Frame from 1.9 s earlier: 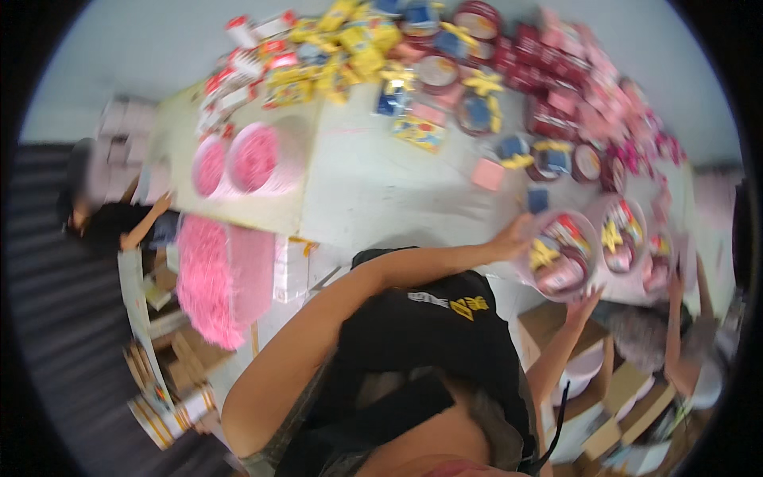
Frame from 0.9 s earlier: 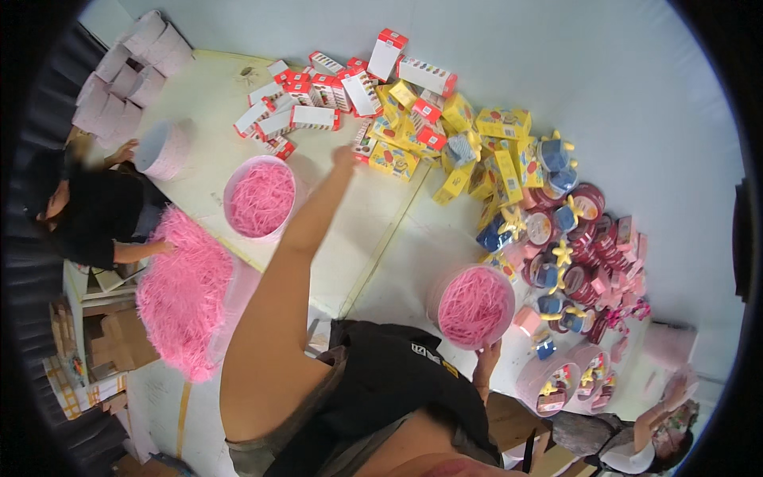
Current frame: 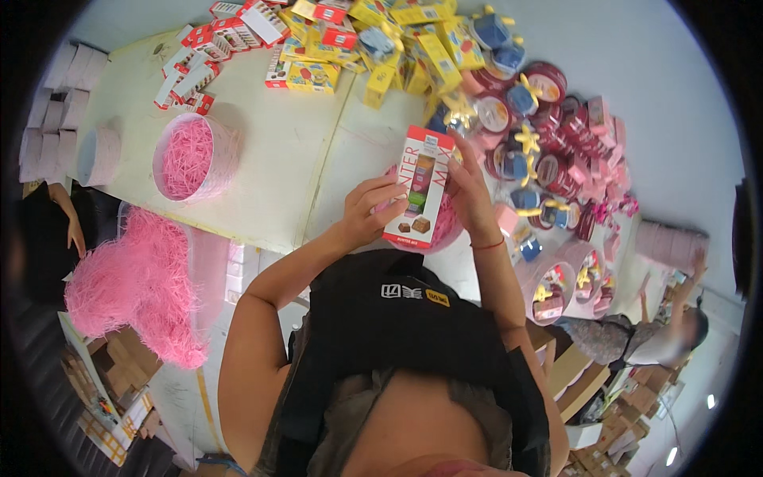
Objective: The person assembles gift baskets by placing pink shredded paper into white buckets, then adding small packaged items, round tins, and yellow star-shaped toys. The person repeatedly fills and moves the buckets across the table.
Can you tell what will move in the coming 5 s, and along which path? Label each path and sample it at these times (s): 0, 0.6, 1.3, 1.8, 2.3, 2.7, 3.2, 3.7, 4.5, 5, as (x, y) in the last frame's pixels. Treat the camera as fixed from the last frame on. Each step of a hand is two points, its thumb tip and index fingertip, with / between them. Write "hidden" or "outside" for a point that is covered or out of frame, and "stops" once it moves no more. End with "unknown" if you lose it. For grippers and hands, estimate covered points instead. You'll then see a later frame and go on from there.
red and white box: (420, 187) (407, 188) (404, 191) (404, 191) (408, 189) (407, 188) (408, 187) (413, 187) (411, 174) (411, 174)
yellow cartoon box: (379, 83) (379, 83) (372, 105) (463, 207) (438, 195) (445, 192) stops
blue towel with yellow star: (515, 165) (515, 165) (515, 165) (515, 165) (515, 165) (515, 165) (515, 165) (527, 176) (421, 218) (400, 220)
left hand: (405, 215)/(404, 207) (374, 189)/(370, 174) (352, 101)/(334, 89) (449, 162)/(459, 154) (398, 194)/(415, 167) (396, 192)/(412, 167) (408, 193)/(415, 165) (415, 184)/(419, 170) (411, 215)/(418, 189) (388, 211)/(407, 200)
right hand: (450, 163)/(444, 138) (409, 197)/(413, 175) (436, 204)/(441, 192) (471, 189)/(477, 156) (440, 202)/(445, 183) (454, 192)/(462, 178) (443, 135)/(461, 137) (514, 177)/(537, 173) (427, 231)/(427, 198) (502, 215)/(503, 211)

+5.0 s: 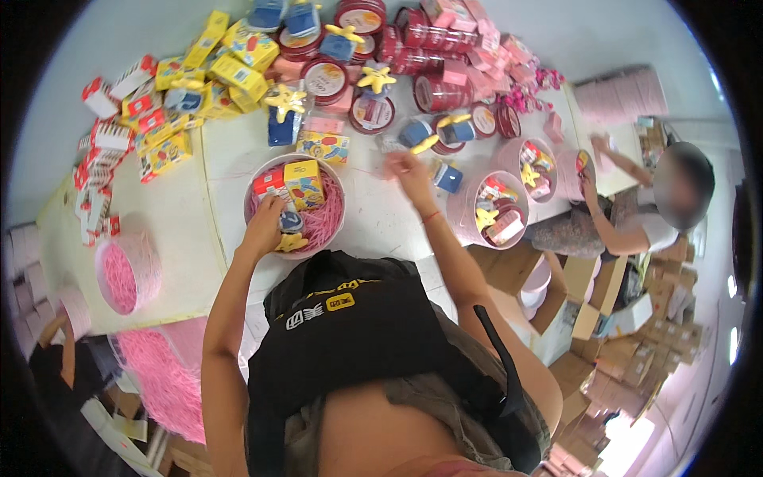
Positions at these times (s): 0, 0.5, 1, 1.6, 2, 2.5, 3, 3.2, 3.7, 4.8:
blue towel with yellow star: (290, 229) (280, 226) (286, 217) (279, 224) hidden hidden hidden hidden hidden (265, 219)
round dark red tin: (430, 93) (426, 92) (420, 102) (306, 182) (311, 214) stops
small pink carton: (455, 72) (455, 72) (455, 72) (455, 72) (455, 72) (455, 72) (450, 71) (455, 73) (316, 217) (303, 228)
left hand: (276, 227)/(286, 208) (264, 229)/(274, 215) (283, 224)/(283, 189) (306, 228)/(271, 204) (286, 226)/(283, 201) (299, 227)/(285, 206) (292, 236)/(280, 215) (295, 233)/(284, 214) (290, 217)/(288, 204) (303, 235)/(302, 216)
right hand: (389, 163)/(389, 159) (424, 96)/(416, 80) (422, 126)/(424, 100) (327, 178)/(327, 142) (318, 204)/(303, 187) (354, 181)/(354, 167) (433, 83)/(457, 69) (462, 78)/(465, 80) (325, 195)/(321, 178) (352, 226)/(350, 211)

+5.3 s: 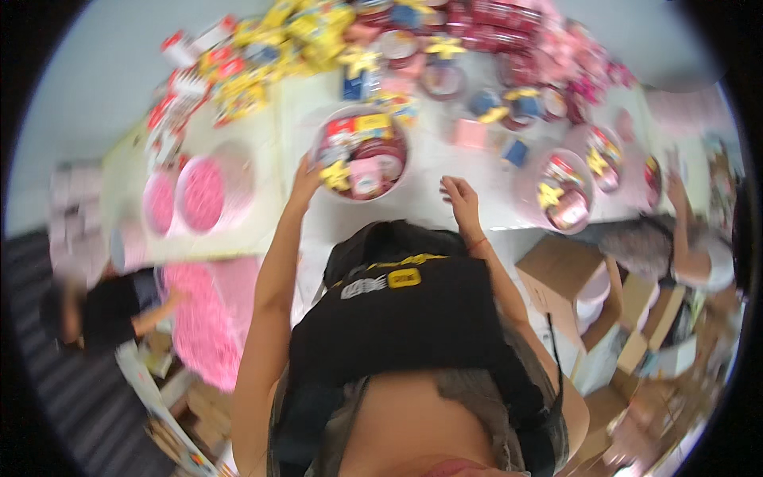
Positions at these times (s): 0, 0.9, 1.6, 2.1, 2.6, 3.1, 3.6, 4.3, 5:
bucket with pink shredded paper: (360, 153) (539, 188) (545, 177) stops
bucket with pink shredded paper: (211, 192) (211, 192) (250, 188) (357, 151) stops
red and white box: hidden hidden (228, 74) (225, 85) (264, 155) (337, 136) (341, 138) (332, 124) (332, 124)
yellow cartoon box: hidden hidden (306, 40) (306, 40) (318, 33) (393, 133) (372, 138) (361, 116) (361, 116)
blue towel with yellow star: (445, 48) (445, 48) (445, 48) (445, 48) (445, 48) (445, 48) (445, 48) (441, 48) (385, 133)
left hand: (322, 165)/(317, 152) (505, 210)/(497, 189) (289, 193)/(286, 180) (222, 74)/(221, 90) (252, 152)/(244, 141) (332, 135)/(333, 115) (336, 139)/(337, 122) (369, 60)/(369, 49) (369, 136)/(368, 134)
right hand: (446, 181)/(447, 173) (578, 220)/(564, 216) (435, 158)/(440, 140) (417, 143)/(423, 133) (327, 45)/(338, 29) (396, 160)/(400, 140) (374, 161)/(383, 144) (438, 77)/(461, 53) (389, 151)/(380, 98)

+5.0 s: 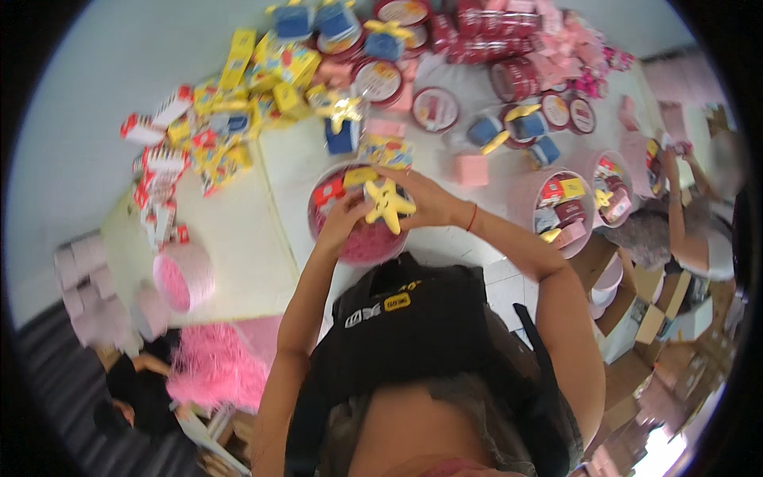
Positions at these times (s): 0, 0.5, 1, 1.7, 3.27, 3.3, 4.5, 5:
bucket with pink shredded paper: (359, 215) (359, 215) (359, 215) (359, 215) (359, 215) (359, 215) (359, 215) (420, 224)
blue towel with yellow star: (387, 204) (358, 237) (354, 239) (364, 223) (350, 240) (352, 240) (369, 224) (369, 224)
round dark red tin: (435, 110) (435, 110) (422, 102) (386, 208) (378, 216) stops
small pink carton: hidden hidden hidden hidden (425, 61) (413, 93) (559, 235) (559, 235)
left hand: (370, 202)/(368, 192) (346, 237)/(335, 221) (339, 236)/(331, 214) (344, 223)/(344, 210) (350, 248)/(341, 224) (354, 249)/(343, 224) (319, 232)/(299, 220) (376, 249)/(370, 228)
right hand: (395, 225)/(377, 169) (452, 132)/(441, 87) (425, 127)/(414, 82) (395, 198)/(392, 165) (446, 52)/(457, 36) (430, 82)/(434, 61) (428, 216)/(430, 198) (546, 226)/(537, 211)

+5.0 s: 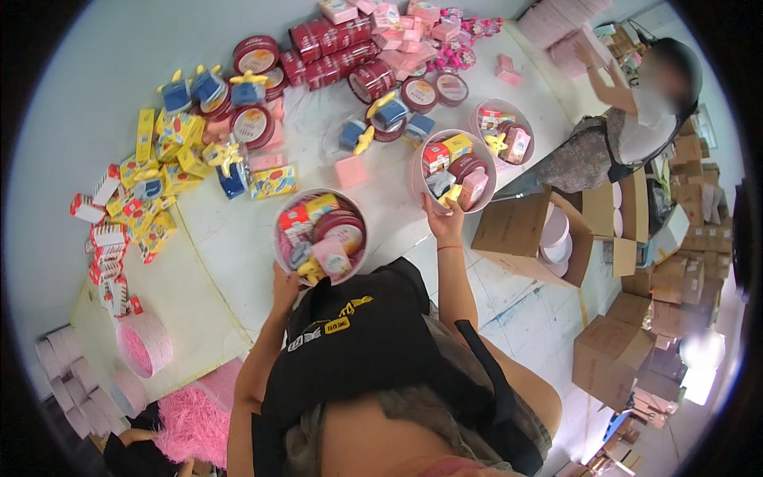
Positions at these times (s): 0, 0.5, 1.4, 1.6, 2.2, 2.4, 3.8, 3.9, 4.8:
bucket with pink shredded paper: (455, 171) (484, 125) stops
bucket with pink shredded paper: (322, 236) (438, 175) stops
bucket with pink shredded paper: (144, 343) (144, 343) (164, 325) (213, 265) (226, 268) (226, 268) (244, 259) stops
red and white box: hidden hidden (94, 255) (94, 255) (115, 250) (127, 277) (199, 265) stops
yellow cartoon box: (156, 236) (156, 236) (156, 236) (156, 236) hidden hidden (178, 254) (182, 270) (205, 264)
left hand: (294, 273)/(284, 256) (413, 199)/(400, 184) (194, 305)/(189, 300) (186, 253)/(178, 246) (113, 254)/(122, 234) (130, 274)/(139, 251) (191, 248)/(179, 273) (191, 265)/(180, 286) (227, 293)/(200, 281)
right hand: (449, 198)/(438, 190) (503, 188)/(490, 187) (262, 235)/(266, 234) (255, 240)/(266, 225) (264, 220)/(267, 206) (191, 238)/(186, 223) (245, 234)/(242, 224) (235, 235)/(232, 226) (224, 249)/(223, 215)

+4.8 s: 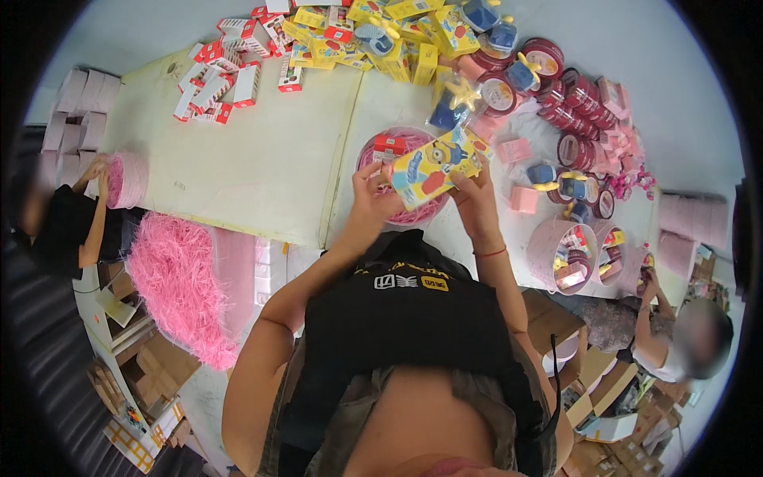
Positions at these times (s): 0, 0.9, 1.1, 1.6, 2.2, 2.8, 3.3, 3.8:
red and white box: (389, 148) (395, 143) (401, 153) (391, 163) (400, 154) stops
yellow cartoon box: (434, 168) (408, 172) (401, 187) (425, 161) (423, 164) (431, 157) stops
plastic-wrapped blue towel with star: (453, 105) (453, 105) (453, 105) (453, 105) (453, 105) (464, 107) (447, 127) (447, 127)
blue towel with yellow star: (522, 73) (522, 73) (522, 73) (522, 73) (522, 73) (522, 73) (534, 116) (447, 134)
round dark red tin: (496, 93) (496, 93) (496, 93) (496, 93) (496, 93) (496, 103) (489, 123) (445, 185)
left hand: (401, 201)/(377, 165) (387, 170)/(397, 151) (390, 155)/(398, 139) (379, 171)/(388, 148) (399, 174)/(404, 146) (477, 115)/(484, 90) (524, 123)/(530, 99) (441, 169)/(435, 86)
right hand: (456, 173)/(465, 146) (411, 188)/(413, 153) (411, 198)/(406, 173) (433, 173)/(432, 147) (434, 162)/(444, 140) (496, 109)/(501, 123) (491, 120)/(502, 119) (442, 172)/(449, 136)

